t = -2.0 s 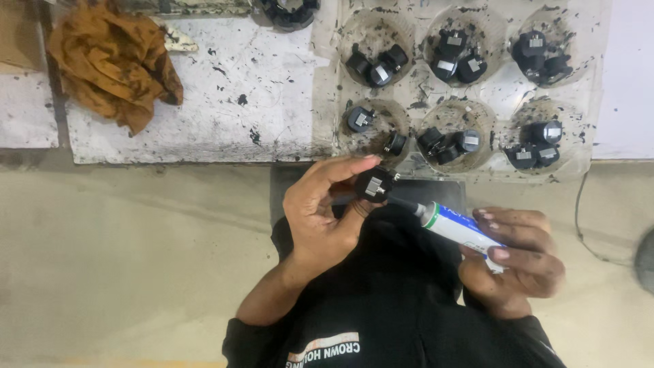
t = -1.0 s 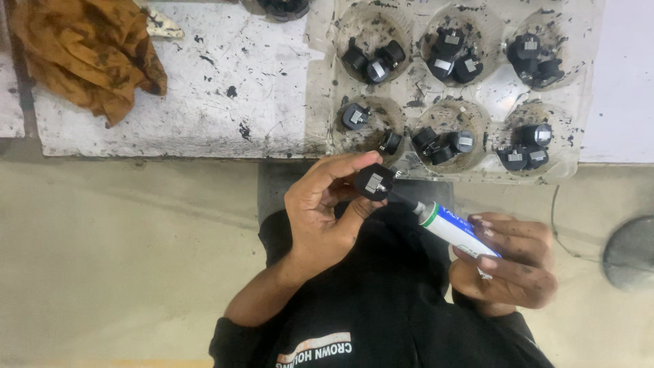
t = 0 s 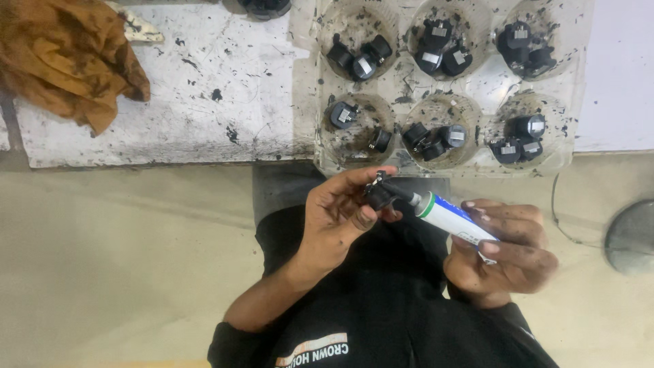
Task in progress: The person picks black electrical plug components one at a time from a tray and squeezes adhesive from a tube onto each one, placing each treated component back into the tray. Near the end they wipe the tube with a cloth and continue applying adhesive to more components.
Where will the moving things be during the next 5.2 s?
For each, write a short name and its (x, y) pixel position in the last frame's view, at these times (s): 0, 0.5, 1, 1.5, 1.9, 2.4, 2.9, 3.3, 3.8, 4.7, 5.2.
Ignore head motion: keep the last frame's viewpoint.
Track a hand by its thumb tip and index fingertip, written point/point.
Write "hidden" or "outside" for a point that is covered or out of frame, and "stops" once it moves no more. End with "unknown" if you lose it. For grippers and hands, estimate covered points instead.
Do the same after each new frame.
white and blue adhesive tube: (451, 219) (436, 243) (456, 262) (462, 265) (458, 262) (389, 294) (387, 301) (390, 300) (390, 297) (400, 283) (451, 281)
black plug component: (378, 194) (342, 215) (317, 197) (309, 195) (302, 193) stops
black plug component: (380, 139) (380, 139) (380, 139) (336, 183) (297, 221) (295, 261) (300, 258) (310, 254) (314, 244) (332, 248) (319, 199)
left hand: (372, 210)/(380, 173) (350, 230)/(339, 191) (329, 209)/(306, 192) (344, 198)/(357, 188) (309, 228)/(295, 200) (303, 270)/(291, 249) (305, 269)/(290, 243) (316, 270)/(300, 237) (319, 267)/(305, 227) (312, 281)/(325, 236) (315, 226)/(307, 189)
right hand: (468, 225)/(499, 236) (452, 255)/(486, 266) (469, 273)/(500, 290) (474, 281)/(505, 289) (453, 285)/(489, 280) (397, 301)/(434, 325) (389, 314)/(425, 328) (391, 315)/(417, 331) (393, 310)/(420, 326) (417, 288)/(448, 310) (459, 291)/(496, 308)

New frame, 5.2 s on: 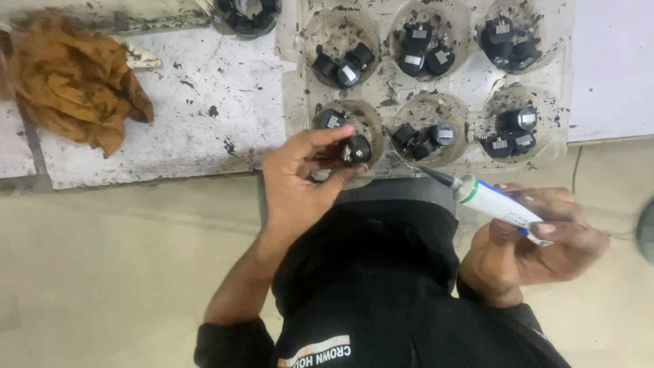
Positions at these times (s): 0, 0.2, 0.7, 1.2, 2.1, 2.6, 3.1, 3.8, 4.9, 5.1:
white and blue adhesive tube: (495, 204) (511, 200) (507, 193) (503, 182) (413, 212) (414, 213) (416, 214) (419, 200) (463, 189) (473, 180)
black plug component: (325, 65) (325, 65) (325, 65) (315, 43) (329, 175) (336, 176) (334, 172) (353, 181) (311, 31) (308, 24)
left hand: (358, 166)/(349, 129) (363, 165)/(368, 133) (344, 109)/(344, 89) (322, 57)/outside (328, 181)/(311, 149) (332, 184)/(322, 148) (330, 181)/(319, 144) (340, 193)/(345, 156) (299, 44)/(308, 13) (316, 55)/(313, 54)
right hand: (503, 212)/(543, 222) (522, 208)/(565, 221) (524, 203)/(562, 212) (506, 198)/(538, 196) (416, 220)/(460, 229) (418, 227)/(454, 234) (422, 230)/(449, 237) (437, 205)/(472, 218) (475, 197)/(514, 210) (488, 189)/(524, 202)

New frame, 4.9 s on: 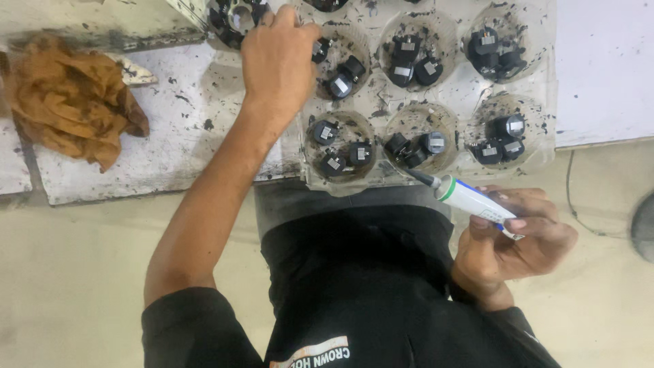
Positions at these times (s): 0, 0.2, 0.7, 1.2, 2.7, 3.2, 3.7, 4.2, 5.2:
white and blue adhesive tube: (474, 202) (484, 193) (498, 200) (429, 218) (412, 214) (413, 205) (421, 201) (475, 184) (490, 179)
black plug component: (339, 86) (339, 86) (325, 77) (336, 176) (342, 179) (349, 190) (346, 186) (310, 70) hidden
left hand: (309, 63)/(318, 35) (326, 74)/(323, 73) (330, 93)/(317, 71) (340, 189)/(332, 155) (344, 195)/(334, 151) (337, 205)/(345, 167) (331, 201)/(350, 166) (322, 84)/(302, 53) (356, 50)/(362, 45)
right hand: (487, 209)/(524, 222) (499, 202)/(534, 214) (510, 213)/(546, 219) (438, 228)/(480, 234) (429, 220)/(460, 230) (428, 226)/(467, 218) (441, 202)/(470, 218) (484, 191)/(521, 207) (498, 187)/(534, 202)

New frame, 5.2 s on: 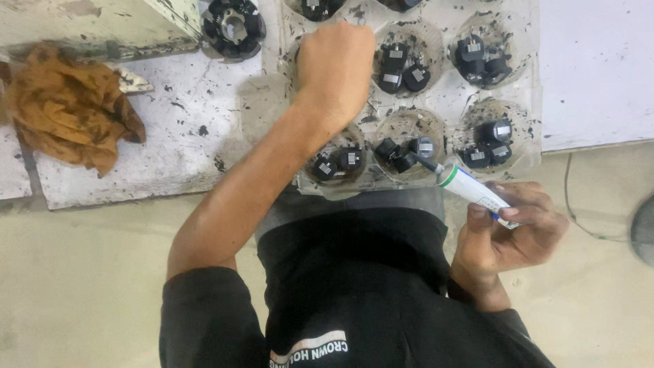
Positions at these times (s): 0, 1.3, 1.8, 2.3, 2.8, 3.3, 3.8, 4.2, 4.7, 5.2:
white and blue adhesive tube: (473, 190) (403, 233) (402, 233) (406, 233) (406, 232) (417, 222) (409, 213) (428, 208) (447, 210) (469, 199)
black plug component: hidden (322, 203) (326, 205) (336, 203) (333, 199) (355, 205) (350, 200) (345, 188) (335, 65) (333, 65)
black plug component: (386, 149) (386, 149) (386, 149) (386, 149) (386, 149) (386, 149) (386, 149) (386, 149) (386, 149) (366, 158)
left hand: (347, 64)/(353, 60) (323, 210)/(311, 187) (327, 211)/(317, 184) (335, 211)/(327, 181) (334, 206)/(325, 175) (349, 221)/(351, 181) (337, 212)/(349, 178) (345, 197)/(335, 162) (336, 73)/(332, 48) (377, 156)/(383, 144)
right hand: (481, 198)/(515, 212) (405, 235)/(446, 245) (405, 243)/(444, 251) (409, 251)/(444, 251) (403, 271)/(444, 249) (432, 225)/(463, 242) (425, 215)/(451, 229) (438, 215)/(473, 227) (456, 219)/(492, 231) (480, 210)/(513, 223)

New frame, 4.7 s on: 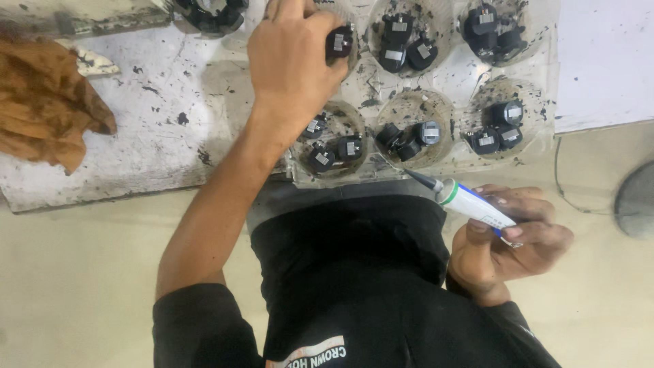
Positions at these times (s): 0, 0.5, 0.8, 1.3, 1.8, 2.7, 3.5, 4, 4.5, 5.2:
white and blue adhesive tube: (472, 205) (495, 193) (496, 198) (479, 199) (430, 215) (418, 219) (412, 217) (413, 218) (479, 227) (528, 195)
black plug component: (389, 136) (371, 147) (359, 154) (337, 167) (338, 185) (340, 186) (348, 201) (344, 202) (378, 189) (400, 105)
left hand: (343, 51)/(340, 22) (391, 145)/(398, 132) (391, 138)/(418, 113) (353, 183)/(342, 140) (346, 191)/(336, 163) (349, 198)/(338, 163) (341, 221)/(346, 180) (330, 220)/(343, 184) (377, 201)/(379, 167) (414, 156)/(399, 140)
right hand: (483, 216)/(521, 228) (508, 205)/(543, 218) (509, 208)/(542, 221) (486, 204)/(519, 208) (442, 216)/(473, 231) (421, 240)/(445, 242) (408, 249)/(442, 237) (408, 247)/(442, 240) (489, 231)/(526, 241) (532, 200)/(567, 213)

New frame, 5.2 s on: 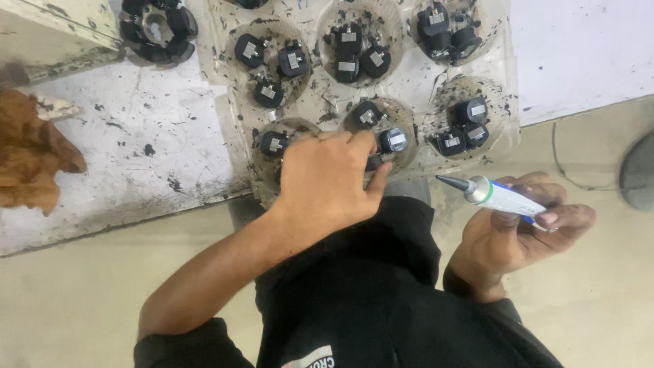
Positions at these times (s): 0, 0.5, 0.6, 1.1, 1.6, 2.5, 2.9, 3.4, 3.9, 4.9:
white and blue adhesive tube: (503, 199) (506, 200) (480, 201) (404, 233) (394, 246) (400, 252) (417, 252) (405, 240) (454, 244) (515, 227)
black plug component: (373, 163) (336, 159) (311, 177) (308, 197) (314, 212) (316, 213) (333, 223) (328, 225) (323, 207) (372, 168)
left hand: (380, 169)/(363, 152) (332, 188)/(333, 155) (311, 194)/(304, 164) (316, 208)/(294, 180) (319, 224)/(303, 195) (323, 229)/(306, 194) (333, 246)/(324, 202) (322, 246)/(327, 206) (329, 213)/(318, 182) (398, 180)/(377, 160)
right hand: (506, 205)/(546, 216) (512, 208)/(544, 213) (487, 212)/(518, 216) (411, 236)/(440, 252) (400, 260)/(421, 270) (405, 263)/(426, 276) (430, 286)/(457, 276) (417, 239)/(440, 260) (467, 262)/(499, 265) (523, 241)/(552, 251)

